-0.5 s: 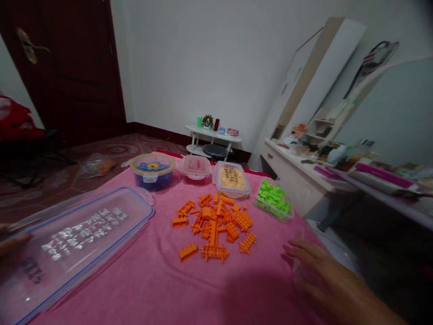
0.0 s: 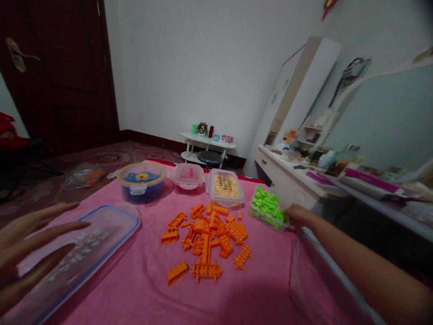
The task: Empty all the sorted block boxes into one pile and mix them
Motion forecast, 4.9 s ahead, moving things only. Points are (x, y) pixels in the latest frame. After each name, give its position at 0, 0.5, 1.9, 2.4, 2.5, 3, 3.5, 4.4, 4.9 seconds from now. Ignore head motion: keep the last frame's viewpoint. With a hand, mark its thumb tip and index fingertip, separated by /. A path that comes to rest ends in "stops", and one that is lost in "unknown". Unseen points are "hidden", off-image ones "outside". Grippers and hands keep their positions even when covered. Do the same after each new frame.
clear box for green blocks: (268, 211) (271, 212) (134, 191) (160, 184) (212, 162) (263, 207) (244, 213) stops
blue-rimmed clear lid: (225, 185) (225, 185) (225, 185) (225, 185) (225, 185) (225, 185) (221, 183) (199, 186) (134, 220)
right hand: (282, 214)/(284, 220) (284, 216)/(291, 222) (211, 202)/(201, 183) (240, 192)/(226, 174) (260, 186)/(252, 166) (272, 194)/(277, 195) (226, 207)/(222, 189) (238, 176)/(233, 171) (238, 186)/(239, 183)

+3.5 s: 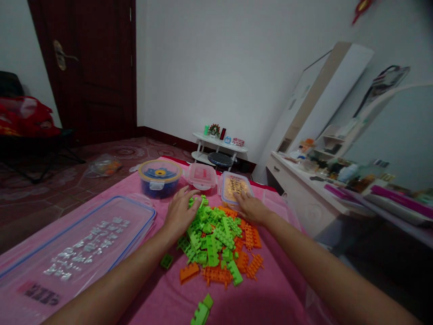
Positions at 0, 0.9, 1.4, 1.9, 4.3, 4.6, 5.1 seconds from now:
clear box for yellow blocks: (236, 191) (236, 191) (239, 195) (238, 194) (237, 197) (230, 194) (220, 191)
blue-rimmed clear lid: (236, 187) (210, 193) (143, 223) (67, 256) (39, 256) stops
left hand: (200, 198)/(200, 192) (182, 193)/(180, 148) unknown
right hand: (239, 212)/(235, 193) (260, 183)/(254, 177) (253, 192)/(253, 189) (248, 203)/(248, 204) (280, 201)/(275, 188) unknown

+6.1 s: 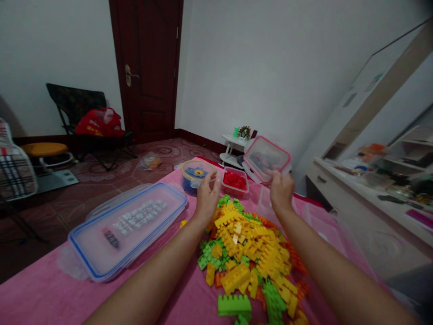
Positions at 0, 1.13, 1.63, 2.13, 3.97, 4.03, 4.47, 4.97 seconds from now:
small clear box for red blocks: (235, 182) (234, 181) (252, 173) hidden hidden hidden (243, 189) (250, 191)
red-rimmed clear lid: (267, 160) (140, 226) stops
left hand: (221, 177)/(218, 171) (165, 198)/(170, 193) (219, 259)/(235, 227) (259, 217)/(255, 205) (234, 209)/(234, 204) (234, 209)/(234, 204) (233, 207)/(235, 202) (199, 190)/(206, 177)
right hand: (274, 171)/(271, 168) (241, 187)/(242, 190) (262, 186)/(259, 186) unknown

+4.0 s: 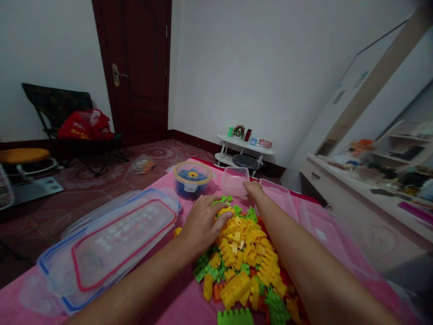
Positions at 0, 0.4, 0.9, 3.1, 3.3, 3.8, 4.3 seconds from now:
round clear container: (192, 183) (192, 183) (192, 183) (226, 174) (287, 211) (310, 220) (289, 224)
round yellow-rimmed lid: (192, 172) (192, 172) (193, 172) (119, 236) stops
left hand: (231, 214)/(231, 208) (230, 212)/(231, 206) (193, 194)/(201, 180) (213, 178)/(213, 169) (257, 210)/(256, 193) (254, 209)/(248, 208) (273, 224)/(258, 201)

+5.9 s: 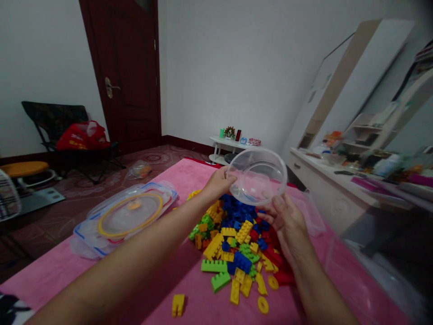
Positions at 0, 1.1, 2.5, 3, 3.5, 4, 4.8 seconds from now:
clear plastic box with label: (355, 275) (355, 275) (365, 299) (339, 267) (318, 239) stops
round clear container: (256, 177) (203, 168) (201, 172) stops
pile of colorful building blocks: (237, 239) (237, 239) (237, 239) (237, 239) (237, 239) (237, 234) (229, 232)
left hand: (239, 178)/(238, 169) (236, 172)/(230, 167) (256, 215)/(251, 204) (256, 214)/(251, 204) (256, 214)/(251, 205) (255, 214)/(250, 204) (225, 196)/(223, 184)
right hand: (273, 196)/(274, 185) (337, 195)/(338, 192) (355, 251)/(370, 246) (344, 248)/(334, 239) (331, 219)/(331, 209) (298, 236)/(299, 225) (239, 186)/(235, 184)

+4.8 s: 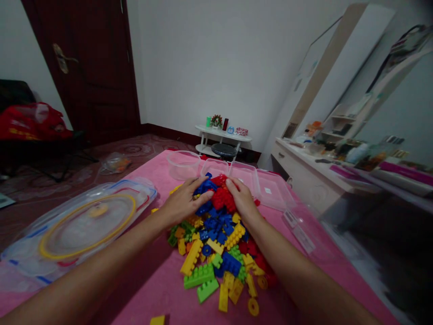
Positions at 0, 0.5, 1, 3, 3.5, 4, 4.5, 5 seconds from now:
pile of colorful building blocks: (216, 230) (214, 229) (217, 230) (212, 229) (207, 233) (203, 238) (207, 240) (210, 228)
left hand: (212, 193)/(210, 178) (198, 221)/(195, 191) (200, 300)/(210, 234) (188, 196)/(184, 181) (190, 207)/(195, 185) unknown
right hand: (227, 181)/(223, 177) (236, 228)/(235, 204) unknown

